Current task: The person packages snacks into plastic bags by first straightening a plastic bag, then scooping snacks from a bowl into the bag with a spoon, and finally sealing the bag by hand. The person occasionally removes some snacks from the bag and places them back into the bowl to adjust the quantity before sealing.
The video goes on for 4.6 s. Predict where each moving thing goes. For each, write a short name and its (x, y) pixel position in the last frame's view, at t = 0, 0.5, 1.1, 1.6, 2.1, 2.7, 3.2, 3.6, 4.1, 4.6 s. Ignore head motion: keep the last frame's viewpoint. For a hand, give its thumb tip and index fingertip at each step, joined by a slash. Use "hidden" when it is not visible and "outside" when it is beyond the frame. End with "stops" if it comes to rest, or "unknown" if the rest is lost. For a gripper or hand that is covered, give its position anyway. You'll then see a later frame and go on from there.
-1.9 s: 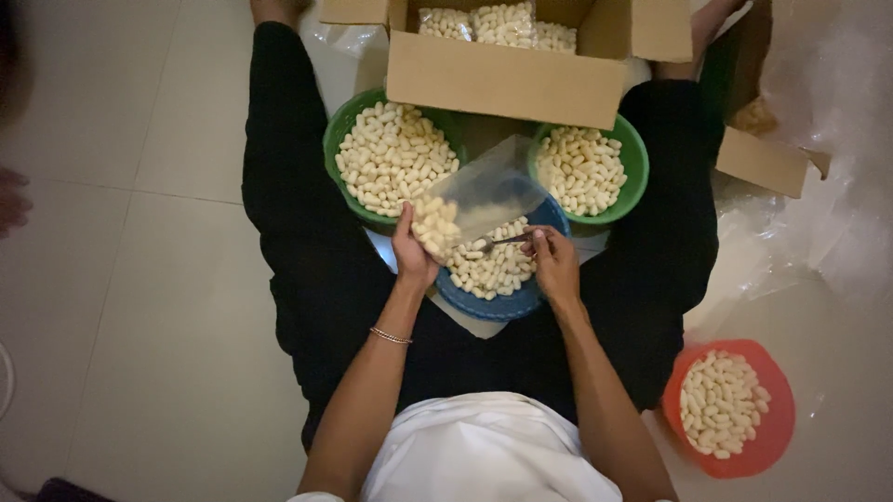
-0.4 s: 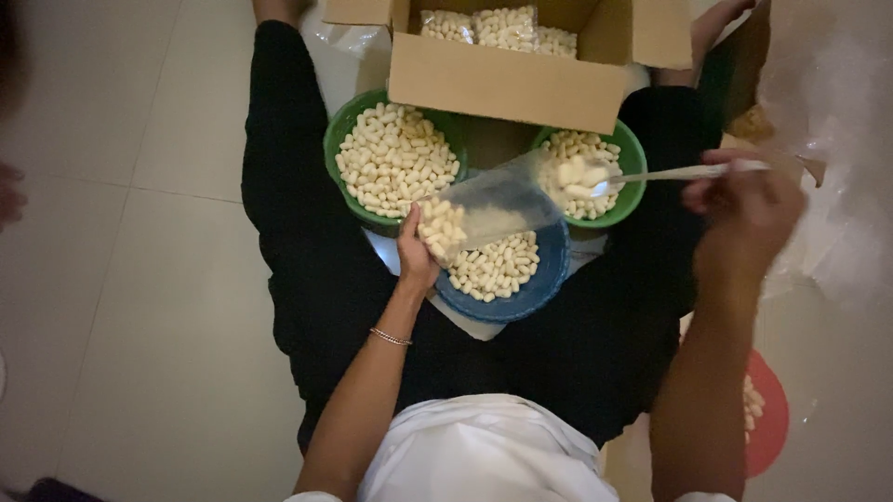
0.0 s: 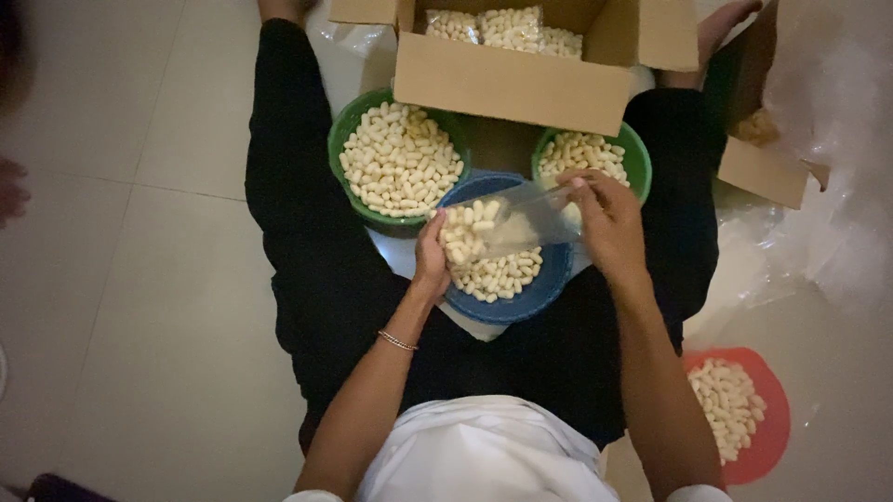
clear plastic snack bag: (502, 222) (508, 225) (505, 224) (505, 225) (503, 211) (482, 202) (482, 200) (481, 200) (487, 203) (494, 207)
metal spoon: (541, 199) (535, 214) (541, 209) (535, 210) (642, 204) (520, 242) (506, 253) (505, 255) (572, 222) (684, 172)
left hand: (439, 208)/(457, 209) (440, 211)/(457, 212) (439, 211)/(456, 211) (441, 214)/(458, 214) (425, 207)/(447, 202) (408, 204)/(439, 194) (407, 202)/(438, 196) (407, 203)/(440, 195) (411, 203)/(440, 195) (415, 208)/(447, 200)
right hand: (580, 179)/(559, 183) (575, 202)/(565, 199) (573, 204)/(557, 194) (579, 208)/(564, 201) (701, 221)/(685, 210) (554, 238)/(539, 237) (536, 250)/(520, 247) (541, 246)/(523, 252) (620, 220)/(606, 213) (766, 164)/(745, 158)

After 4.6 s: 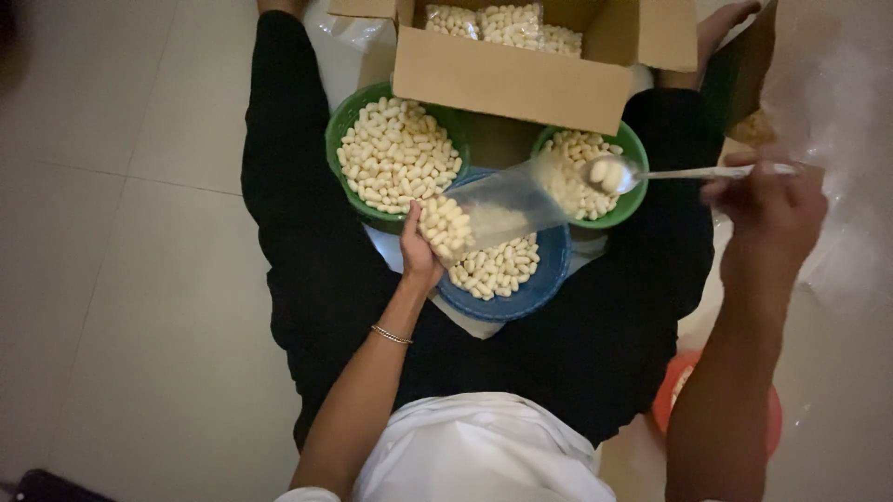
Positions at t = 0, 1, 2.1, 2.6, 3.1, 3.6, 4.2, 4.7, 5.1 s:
clear plastic snack bag: (491, 205) (509, 224) (506, 221) (495, 206) (482, 192) stops
metal spoon: (681, 173) (533, 211) (516, 221) (552, 196) (558, 238) (521, 256) (512, 262) (506, 264) (526, 253)
left hand: (411, 204)/(444, 197) (466, 225)/(468, 209) (422, 198)/(459, 198) (412, 200)/(453, 198) (398, 200)/(439, 189) stops
right hand: (762, 165)/(742, 160) (571, 211)/(554, 205) (559, 222)/(546, 218) (596, 202)/(577, 194) (605, 250)/(595, 237) (555, 255)/(540, 251) (548, 255)/(531, 255) (545, 256)/(528, 255) (567, 250)/(552, 243)

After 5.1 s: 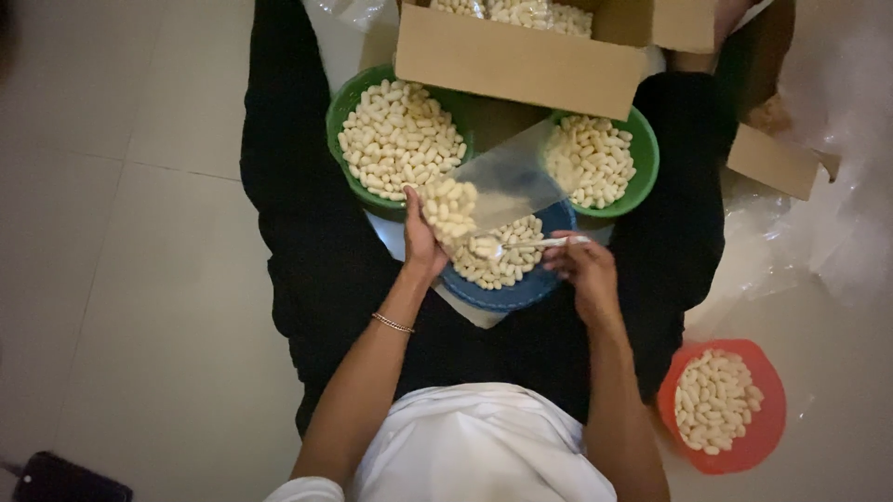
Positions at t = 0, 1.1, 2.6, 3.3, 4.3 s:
clear plastic snack bag: (488, 183) (500, 191) (511, 204) (511, 205) (495, 179)
metal spoon: (530, 244) (582, 186) (546, 204) (546, 198) (683, 151)
left hand: (401, 187)/(439, 176) (408, 188)/(445, 185) (472, 218)/(463, 184) (461, 204)/(465, 187) (427, 188)/(457, 177)
right hand: (572, 241)/(557, 234) (643, 177)/(626, 169) (595, 205)/(577, 196) (595, 197)/(577, 190) (750, 196)/(742, 176)

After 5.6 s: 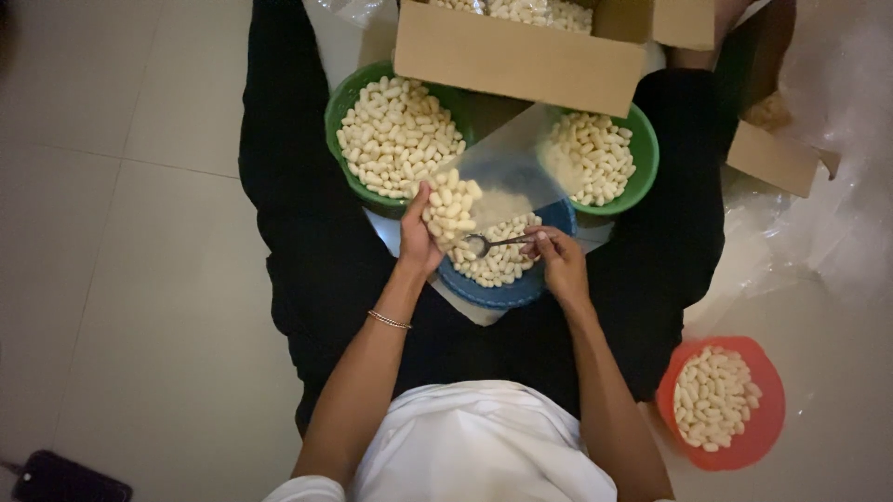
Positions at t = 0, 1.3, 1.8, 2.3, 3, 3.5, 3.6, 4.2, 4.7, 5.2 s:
clear plastic snack bag: (491, 176) (502, 183) (502, 188) (505, 188) (501, 183) (492, 173) stops
metal spoon: (507, 241) (685, 160) (557, 187) (553, 190) (574, 165) (526, 230) (508, 242) (504, 253) (510, 255) (542, 245)
right hand: (539, 235)/(525, 234) (762, 165)/(738, 151) (610, 187)/(591, 179) (605, 192)/(586, 186) (640, 190)/(619, 179) (571, 235)/(554, 239) (539, 247)/(526, 239) (537, 248)/(521, 246) (550, 246)/(532, 245) (590, 240)/(575, 234)

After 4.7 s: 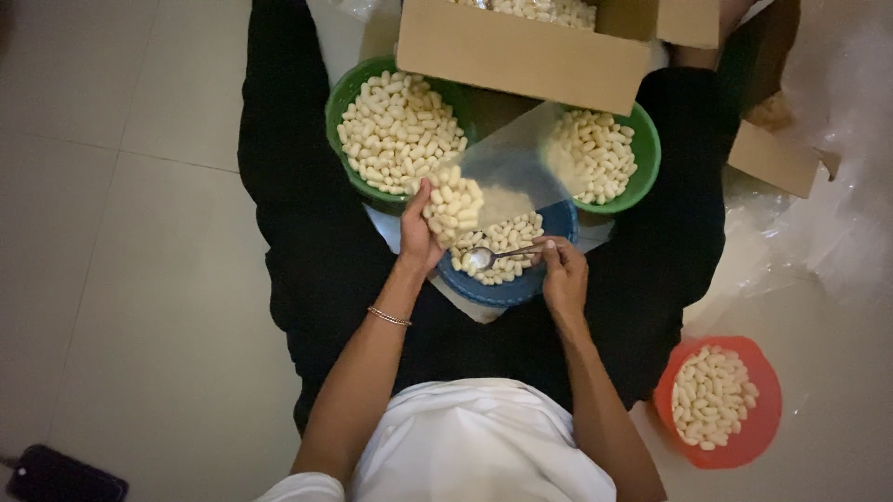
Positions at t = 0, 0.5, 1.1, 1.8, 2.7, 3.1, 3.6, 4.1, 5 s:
clear plastic snack bag: (494, 174) (494, 174) (504, 183) (506, 178) (514, 185) (513, 188) (513, 190) (513, 180) (511, 180)
metal spoon: (509, 254) (542, 244) (720, 158) (570, 156) (552, 176) (544, 184) (546, 183) (571, 157) (567, 174)
left hand: (422, 181)/(444, 172) (423, 182)/(446, 174) (434, 188)/(454, 178) (437, 176)/(460, 191) (444, 180)/(470, 183) (456, 188)/(470, 190) (464, 194)/(468, 184) (478, 227)/(466, 174) (475, 225)/(466, 181)
right hand: (550, 245)/(532, 244) (589, 239)/(575, 233) (806, 164)/(783, 149) (623, 152)/(603, 147) (598, 174)/(579, 177) (586, 182)/(567, 179) (591, 183)/(572, 179) (615, 166)/(589, 160) (618, 173)/(603, 167)

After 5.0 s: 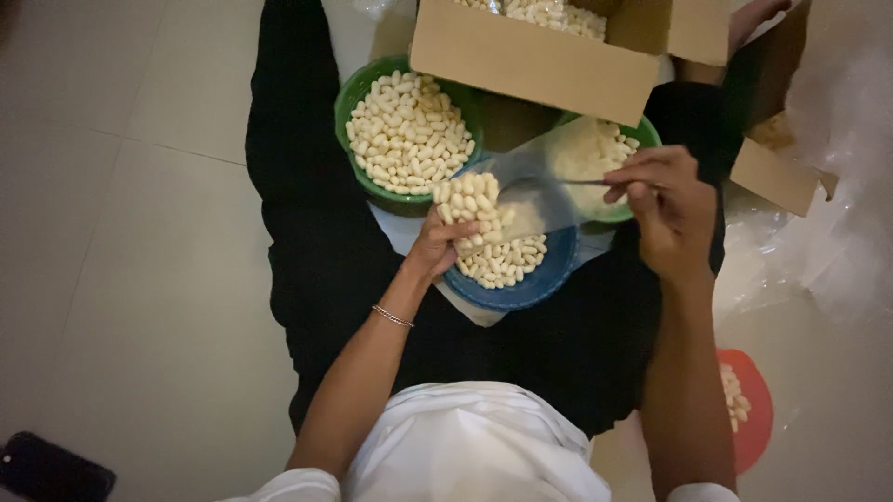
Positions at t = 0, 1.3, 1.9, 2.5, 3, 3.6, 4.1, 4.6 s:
metal spoon: (578, 181) (576, 185) (563, 188) (568, 198) (557, 202) (583, 184) (576, 164) (565, 172)
left hand: (479, 228)/(472, 185) (478, 233)/(472, 185) (477, 234)/(472, 181) (478, 226)/(474, 187) (478, 230)/(475, 186) (478, 228)/(474, 181) (465, 212)/(469, 186) (445, 193)/(466, 182)
right hand: (629, 183)/(613, 176) (618, 185)/(596, 183) (602, 185)/(581, 185) (617, 196)/(595, 192) (604, 189)/(582, 195) (648, 159)/(627, 163) (622, 179)/(613, 168) (599, 182)/(584, 179)

